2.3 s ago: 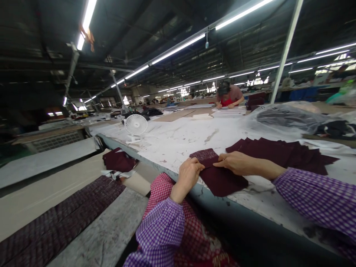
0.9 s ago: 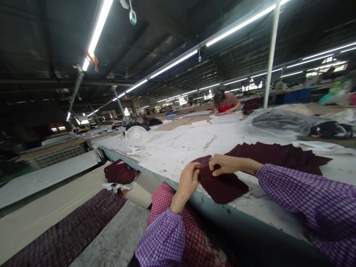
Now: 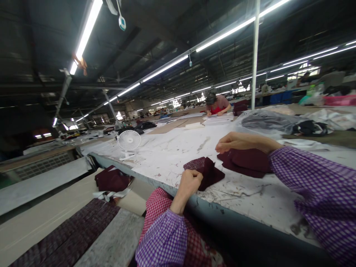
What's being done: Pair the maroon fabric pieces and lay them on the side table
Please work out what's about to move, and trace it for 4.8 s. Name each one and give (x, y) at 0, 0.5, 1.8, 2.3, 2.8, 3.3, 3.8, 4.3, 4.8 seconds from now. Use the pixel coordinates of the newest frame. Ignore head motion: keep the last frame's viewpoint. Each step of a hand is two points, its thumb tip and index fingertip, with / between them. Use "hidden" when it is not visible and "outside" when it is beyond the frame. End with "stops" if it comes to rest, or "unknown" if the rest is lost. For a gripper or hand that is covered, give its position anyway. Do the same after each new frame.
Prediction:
maroon fabric piece: (201, 170) (206, 170) (205, 170) (204, 171) (172, 159) (204, 176) (213, 185) (215, 186) (216, 187)
left hand: (199, 176)/(204, 183) (211, 180)/(212, 182) (203, 175)/(206, 176) (199, 173)/(203, 174) (172, 162)/(174, 160) (196, 184)/(200, 185) (206, 168)/(208, 167) (209, 172)/(212, 168) (209, 172)/(212, 168)
right hand: (219, 147)/(221, 154) (215, 154)/(217, 159) (214, 156)/(216, 161) (206, 166)/(207, 171) (207, 177)/(204, 176) (199, 166)/(196, 170) (214, 175)/(203, 162) (219, 167)/(215, 170) (217, 167)/(216, 170)

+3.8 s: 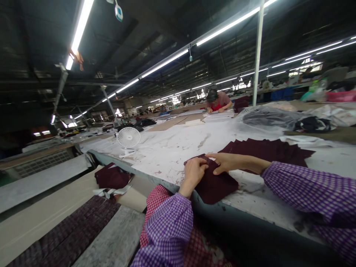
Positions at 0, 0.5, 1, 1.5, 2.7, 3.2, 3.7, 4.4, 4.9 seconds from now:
left hand: (207, 165)/(209, 164) (210, 169)/(212, 165) (210, 169)/(213, 165) (209, 166)/(209, 161) (207, 169)/(210, 165) (207, 169)/(213, 172) (195, 173)/(201, 174) (187, 176)/(191, 177) (186, 176)/(191, 177)
right hand: (215, 171)/(203, 159) (220, 163)/(216, 167) (218, 164)/(216, 167) (218, 156)/(214, 159) (216, 165)/(217, 168) (224, 164)/(217, 167) (221, 169)/(212, 174) (213, 169)/(197, 174) (211, 168)/(194, 176)

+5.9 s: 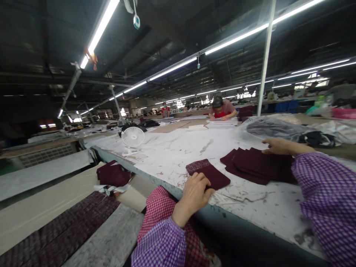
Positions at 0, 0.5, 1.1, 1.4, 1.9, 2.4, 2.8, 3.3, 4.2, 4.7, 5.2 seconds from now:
maroon fabric piece: (208, 173) (204, 171) (192, 171) (239, 198) (245, 219) (242, 212) (243, 213) (242, 213) (238, 216) stops
left hand: (215, 190)/(211, 187) (200, 178)/(202, 180) (183, 172)/(185, 175) (231, 212)/(237, 216) (225, 192)/(224, 182) (226, 187)/(231, 187) (225, 187)/(232, 186) (226, 187)/(232, 189) (215, 192)/(218, 195) (207, 192)/(210, 196) (199, 189)/(204, 190)
right hand: (261, 149)/(258, 145) (214, 166)/(214, 171) (206, 159)/(202, 170) (226, 178)/(218, 171) (232, 191)/(216, 175) (240, 183)/(230, 181) (238, 183)/(236, 187) (244, 181)/(238, 185) (239, 188)/(220, 192) (235, 187)/(213, 193) (228, 186)/(208, 195)

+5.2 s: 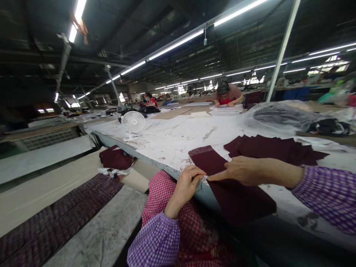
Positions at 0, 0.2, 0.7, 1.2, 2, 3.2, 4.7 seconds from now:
maroon fabric piece: (241, 200) (241, 197) (267, 148) (268, 150) (272, 149) stops
maroon fabric piece: (208, 159) (208, 159) (208, 159) (208, 159) (209, 157) (231, 190) (241, 198)
left hand: (203, 174)/(208, 175) (205, 171)/(209, 170) (216, 174)/(215, 171) (213, 172)/(213, 167) (200, 164)/(207, 163) (223, 184)/(226, 188) (230, 173)/(235, 176)
right hand: (233, 171)/(212, 179) (230, 174)/(210, 175) (267, 137)/(267, 136) (268, 138)/(270, 132) (220, 150)/(218, 154) (232, 176)/(220, 160) (245, 173)/(239, 176)

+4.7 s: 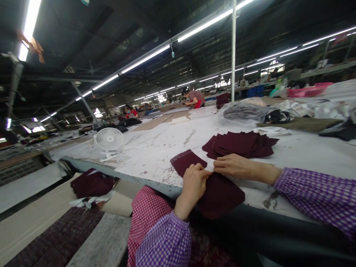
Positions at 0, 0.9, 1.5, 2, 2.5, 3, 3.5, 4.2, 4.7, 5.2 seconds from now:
maroon fabric piece: (220, 195) (217, 197) (212, 199) (209, 201) (210, 200) (223, 148) (234, 143) stops
maroon fabric piece: (187, 162) (187, 162) (187, 162) (187, 162) (187, 162) (187, 162) (184, 160) (145, 169) (198, 176) (201, 192)
left hand: (207, 173)/(213, 175) (204, 176)/(209, 174) (192, 179)/(195, 182) (186, 181)/(190, 184) (183, 174)/(184, 172) (192, 174)/(192, 172) (182, 166)/(186, 168) (133, 168)/(134, 171) (200, 187)/(203, 191) (190, 176)/(184, 172)
right hand: (220, 170)/(217, 174) (218, 171)/(212, 177) (214, 173)/(196, 178) (212, 173)/(194, 180) (204, 179)/(192, 177) (221, 138)/(222, 136) (209, 143)/(209, 147) (193, 165)/(188, 167) (197, 164)/(194, 157) (204, 173)/(197, 163)

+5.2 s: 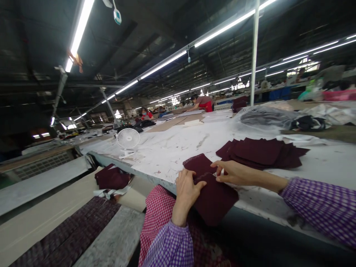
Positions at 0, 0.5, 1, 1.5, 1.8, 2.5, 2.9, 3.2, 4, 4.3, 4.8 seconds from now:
maroon fabric piece: (215, 198) (215, 193) (234, 198) (236, 199) (236, 199) (236, 199) (235, 202) (233, 201) (232, 202) (232, 203) (234, 187)
left hand: (204, 181)/(197, 175) (203, 178)/(198, 168) (219, 177)/(222, 174) (219, 177)/(226, 175) (220, 177)/(226, 176) (222, 177)/(228, 179) (215, 180)/(219, 179) (208, 183)/(211, 185) (201, 183)/(204, 187) (199, 182)/(202, 186) (205, 178)/(204, 173)
right hand: (218, 179)/(211, 168) (218, 180)/(208, 165) (235, 178)/(225, 170) (232, 170)/(230, 174) (232, 170)/(230, 174) (240, 169)/(230, 172) (230, 176)/(223, 180) (235, 177)/(220, 183) (228, 176)/(207, 182) (223, 177)/(204, 186) (225, 171)/(223, 171)

